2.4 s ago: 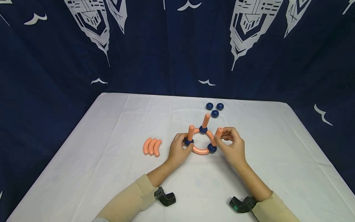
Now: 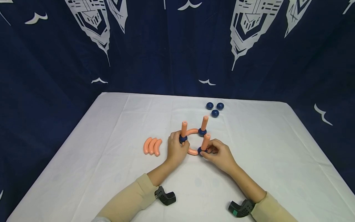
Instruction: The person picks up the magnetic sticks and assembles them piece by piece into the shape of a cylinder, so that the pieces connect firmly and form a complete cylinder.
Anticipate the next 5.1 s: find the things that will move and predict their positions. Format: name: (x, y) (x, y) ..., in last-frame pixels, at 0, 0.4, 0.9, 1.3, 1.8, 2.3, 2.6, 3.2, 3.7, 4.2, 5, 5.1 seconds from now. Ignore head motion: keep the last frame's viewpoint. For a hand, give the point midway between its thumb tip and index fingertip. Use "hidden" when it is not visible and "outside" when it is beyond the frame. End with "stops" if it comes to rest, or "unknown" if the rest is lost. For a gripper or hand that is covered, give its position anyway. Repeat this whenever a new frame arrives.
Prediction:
right hand: (207, 151) (205, 152) (204, 154) (207, 150) (217, 137) (220, 123) (219, 117) stops

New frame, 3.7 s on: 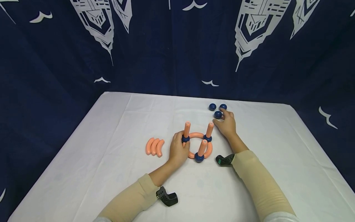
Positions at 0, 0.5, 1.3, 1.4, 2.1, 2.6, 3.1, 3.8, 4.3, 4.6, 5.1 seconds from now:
blue magnetic ball: (218, 115) (219, 116) (218, 116) (219, 116) (220, 116) (217, 123) (209, 134) (207, 138) (207, 138) (207, 138) (204, 136)
right hand: (222, 114) (222, 114) (222, 116) (222, 116) (223, 116) (220, 124) (212, 134) (210, 139) (204, 154) (203, 155) (201, 155)

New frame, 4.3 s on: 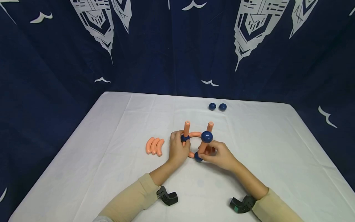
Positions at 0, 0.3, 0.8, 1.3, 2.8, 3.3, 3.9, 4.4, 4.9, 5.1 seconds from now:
straight orange magnetic stick: (202, 147) (202, 147) (200, 147) (197, 143) (196, 142) (193, 139) (183, 134) stops
blue magnetic ball: (207, 137) (206, 137) (204, 135) (201, 132) (200, 130) (196, 127) (184, 122) stops
left hand: (191, 136) (189, 138) (192, 138) (193, 134) (201, 148) (197, 144) (189, 138) stops
right hand: (204, 153) (203, 154) (201, 154) (199, 151) (218, 140) (214, 141) (208, 144) stops

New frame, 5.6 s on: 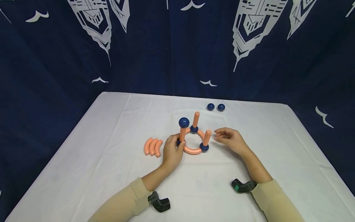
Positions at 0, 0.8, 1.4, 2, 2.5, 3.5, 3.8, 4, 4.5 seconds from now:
blue magnetic ball: (221, 107) (221, 107) (221, 107) (223, 109) (226, 110) (218, 113) (215, 116) (214, 119) (211, 126)
right hand: (218, 135) (230, 107) (226, 106) (229, 109) (232, 110) (223, 114) (221, 117) (220, 120) (216, 127)

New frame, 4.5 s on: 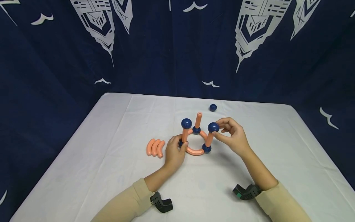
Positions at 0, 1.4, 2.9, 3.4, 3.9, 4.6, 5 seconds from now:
straight orange magnetic stick: (185, 135) (184, 134) (190, 146) stops
blue magnetic ball: (186, 123) (186, 122) (193, 114) stops
blue magnetic ball: (214, 128) (212, 130) (193, 135) stops
left hand: (190, 139) (188, 139) (190, 136) (190, 140) (198, 147) stops
right hand: (219, 128) (209, 148) (198, 158) (207, 154) (214, 144) (212, 146) (212, 147)

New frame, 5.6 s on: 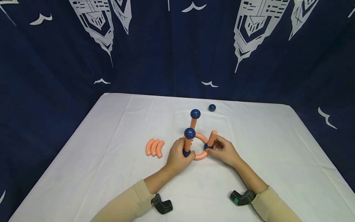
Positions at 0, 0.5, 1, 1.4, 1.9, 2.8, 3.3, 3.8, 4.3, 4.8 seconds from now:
curved orange magnetic stick: (159, 149) (159, 149) (159, 149) (163, 147) (165, 143) (177, 121) (182, 116) (183, 116) (186, 117) (186, 118)
left hand: (196, 146) (191, 147) (167, 143) (169, 144) (170, 142) (184, 118) (190, 114) (191, 115) (193, 116) (194, 114)

